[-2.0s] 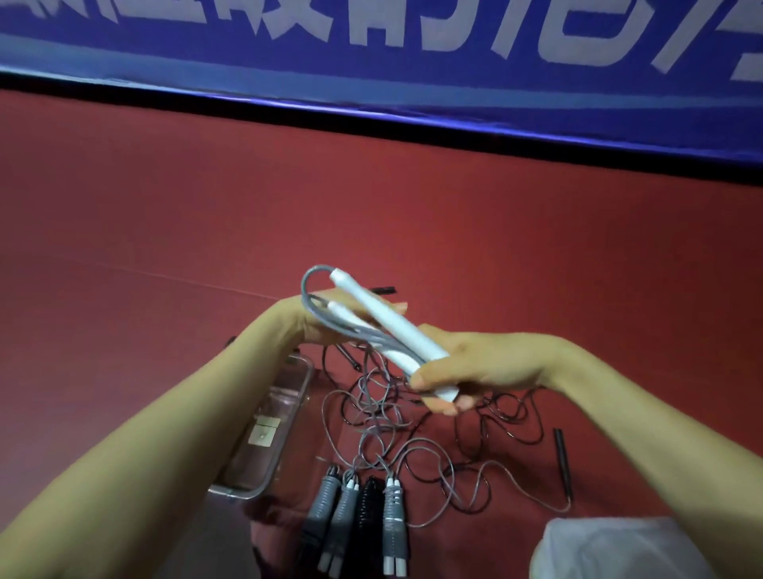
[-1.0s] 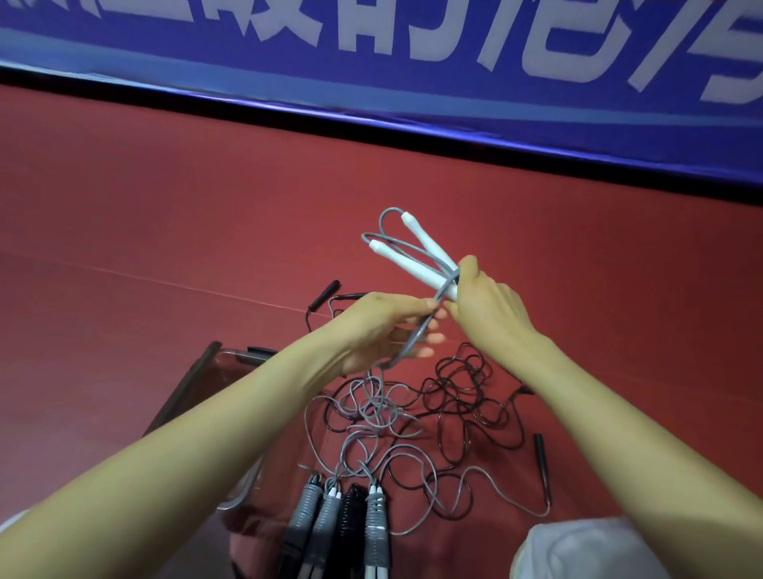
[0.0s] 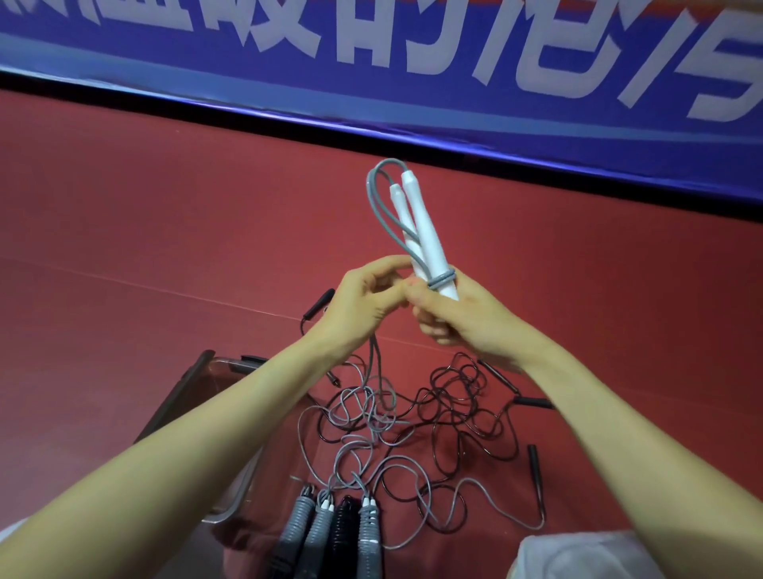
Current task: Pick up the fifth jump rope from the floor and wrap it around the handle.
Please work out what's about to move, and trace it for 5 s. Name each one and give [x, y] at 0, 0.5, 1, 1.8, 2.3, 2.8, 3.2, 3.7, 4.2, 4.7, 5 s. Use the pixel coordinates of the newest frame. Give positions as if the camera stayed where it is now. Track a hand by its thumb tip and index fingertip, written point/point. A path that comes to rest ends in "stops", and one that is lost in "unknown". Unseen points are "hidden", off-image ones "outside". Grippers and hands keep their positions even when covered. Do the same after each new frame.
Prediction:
gray jump rope with white handles: [430, 258] [423, 253] [363, 372] [422, 332] [434, 272] [416, 288] [418, 269] [416, 267] [421, 269] [380, 323] [391, 374]
left hand: [417, 283]/[423, 269] [411, 289]/[410, 300] [360, 355]/[365, 350] [402, 319]/[382, 341] [428, 319]/[427, 319] [417, 321]/[422, 307] [428, 300]/[436, 282] [422, 290]/[434, 277] [424, 290]/[438, 281] [368, 327]/[379, 321] [397, 358]/[395, 353]
right hand: [398, 291]/[411, 286] [425, 254]/[412, 280] [374, 414]/[396, 390] [437, 343]/[438, 309] [434, 294]/[450, 265] [410, 323]/[415, 304] [427, 265]/[408, 284] [430, 263]/[419, 275] [433, 248]/[408, 278] [396, 308]/[385, 336] [394, 392]/[403, 376]

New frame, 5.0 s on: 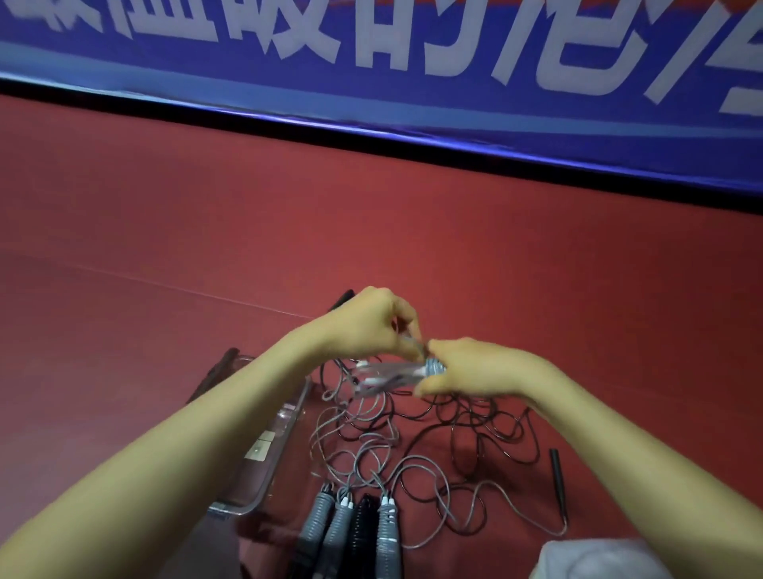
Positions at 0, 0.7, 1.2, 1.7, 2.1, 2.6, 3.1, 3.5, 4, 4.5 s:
gray jump rope with white handles: [412, 372] [459, 266] [440, 277] [430, 292] [414, 342] [451, 290] [452, 274] [438, 279] [444, 277] [417, 351]
left hand: [419, 357]/[417, 351] [445, 286]/[449, 311] [456, 294]/[420, 334] [424, 322]/[418, 325] [405, 347]/[391, 335] [440, 318]/[433, 324] [435, 302]/[427, 307] [441, 307]/[424, 325] [424, 296]/[416, 325] [392, 345]/[380, 347]
right hand: [415, 391]/[424, 375] [454, 281]/[468, 258] [447, 253]/[437, 285] [453, 267]/[423, 317] [423, 341]/[428, 354] [447, 301]/[457, 249] [447, 289]/[465, 239] [422, 287]/[440, 275] [459, 254]/[436, 282] [417, 340]/[420, 363]

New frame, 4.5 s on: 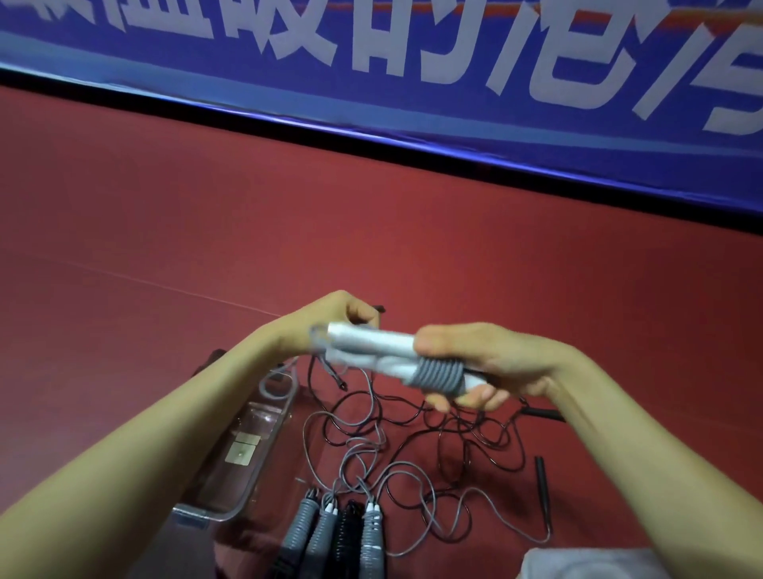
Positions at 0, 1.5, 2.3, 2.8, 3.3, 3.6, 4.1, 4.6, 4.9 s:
gray jump rope with white handles: [405, 358] [431, 295] [404, 374] [431, 323] [448, 289] [440, 288] [436, 301] [456, 298] [446, 302]
left hand: [381, 351]/[369, 352] [423, 314]/[431, 298] [384, 359]/[393, 360] [421, 323]/[409, 333] [413, 276]/[429, 308] [418, 305]/[422, 304] [425, 309]/[429, 300] [418, 303]/[408, 343] [396, 313]/[405, 321]
right hand: [405, 348]/[409, 371] [438, 276]/[436, 298] [399, 363]/[409, 378] [417, 326]/[417, 286] [439, 298]/[450, 269] [431, 298]/[433, 274] [435, 273]/[434, 298] [459, 269]/[440, 296] [445, 269]/[419, 307]

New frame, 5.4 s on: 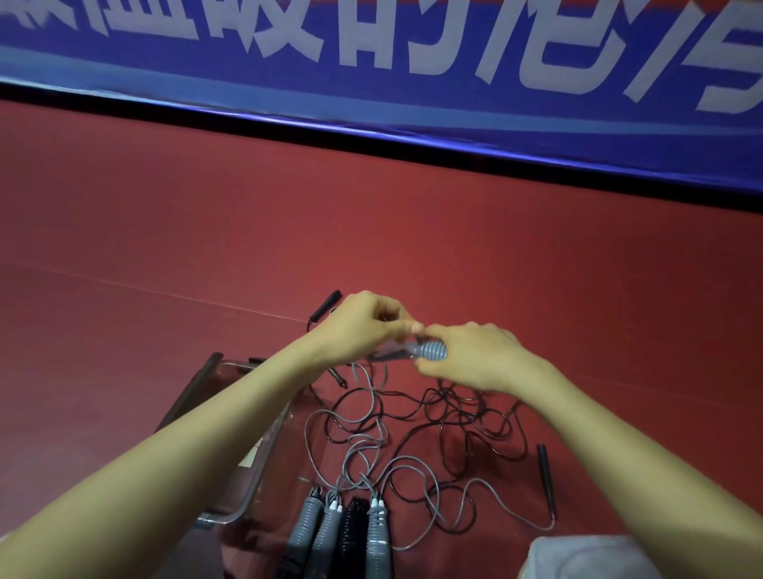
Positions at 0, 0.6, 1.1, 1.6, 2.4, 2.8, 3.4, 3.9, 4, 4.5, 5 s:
gray jump rope with white handles: [427, 350] [435, 305] [432, 294] [443, 279] [431, 300] [435, 307] [485, 295] [484, 296] [482, 291] [478, 284] [507, 288]
left hand: [421, 324]/[413, 338] [399, 311]/[404, 307] [395, 280]/[405, 281] [417, 297]/[399, 301] [410, 293]/[424, 276] [421, 297]/[425, 291] [387, 301]/[387, 300] [354, 290]/[355, 297] [361, 296]/[359, 303] [381, 350]/[409, 291] [396, 322]/[389, 324]
right hand: [413, 357]/[417, 335] [422, 301]/[423, 254] [423, 290]/[426, 243] [423, 287]/[424, 256] [423, 271]/[432, 297] [434, 273]/[426, 301] [481, 258]/[469, 292] [481, 264]/[469, 296] [480, 260]/[467, 292] [471, 250]/[464, 282] [502, 257]/[490, 289]

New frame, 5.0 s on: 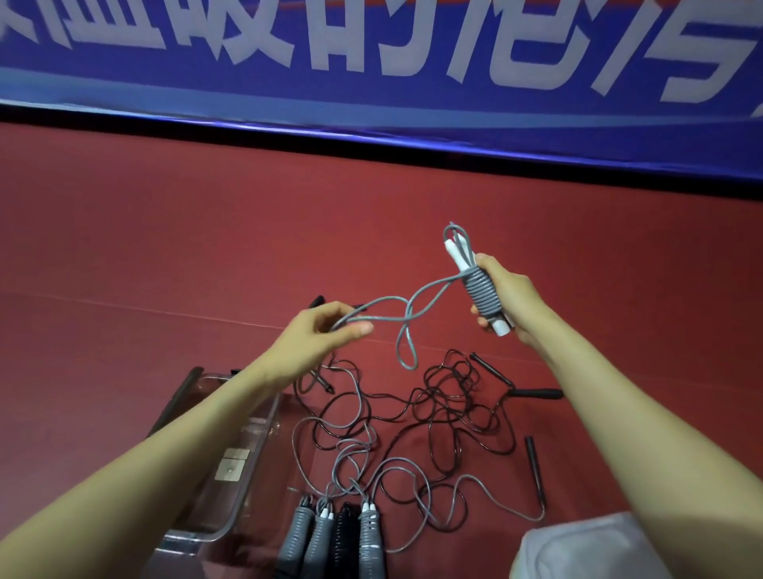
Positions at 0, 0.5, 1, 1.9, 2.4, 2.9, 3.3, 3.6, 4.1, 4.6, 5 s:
gray jump rope with white handles: [478, 285] [498, 279] [476, 281] [413, 295] [401, 385] [428, 297] [428, 313] [431, 305] [413, 297] [451, 281] [420, 296]
left hand: [370, 325]/[364, 328] [268, 336]/[275, 341] [289, 349]/[291, 350] [384, 308]/[367, 332] [373, 350]/[384, 351] [388, 328]/[381, 313] [384, 319]/[387, 304] [395, 321]/[405, 317] [400, 305]/[416, 325] [370, 348]/[382, 335] [413, 319]/[404, 334]
right hand: [472, 255]/[463, 287] [498, 251]/[484, 276] [476, 251]/[465, 280] [405, 264]/[404, 257] [373, 384]/[396, 382] [411, 294]/[411, 265] [418, 312]/[422, 288] [430, 318]/[437, 293] [409, 301]/[409, 274] [441, 285]/[448, 259] [415, 298]/[409, 270]

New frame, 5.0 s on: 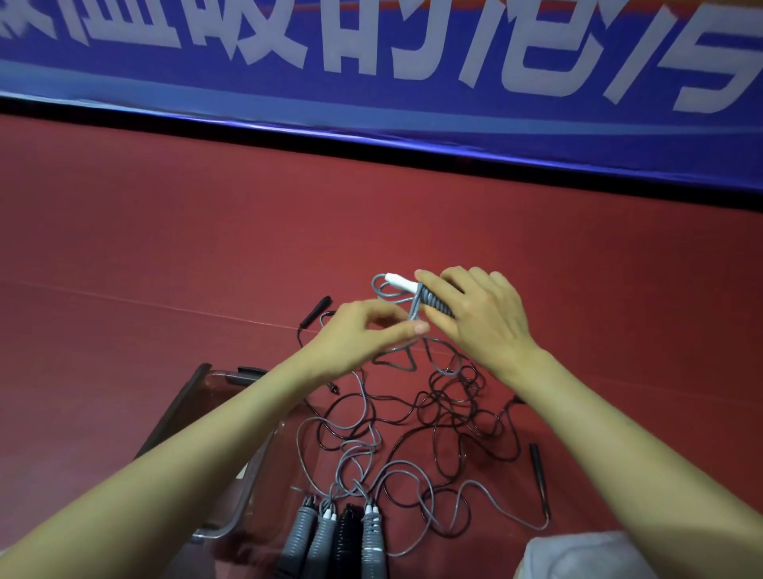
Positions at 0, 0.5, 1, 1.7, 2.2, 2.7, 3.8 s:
gray jump rope with white handles: [433, 300] [432, 299] [446, 294] [429, 326] [456, 340] [426, 336] [456, 316]
left hand: [427, 322]/[416, 336] [404, 328]/[373, 329] [399, 290]/[415, 307] [403, 325]/[399, 322] [370, 317]/[351, 342] [409, 309]/[393, 325] [383, 307]/[390, 301]
right hand: [427, 301]/[422, 273] [421, 303]/[423, 279] [431, 290]/[430, 273] [407, 290]/[400, 310] [430, 315]/[410, 273] [403, 342]/[426, 322] [432, 285]/[454, 295]

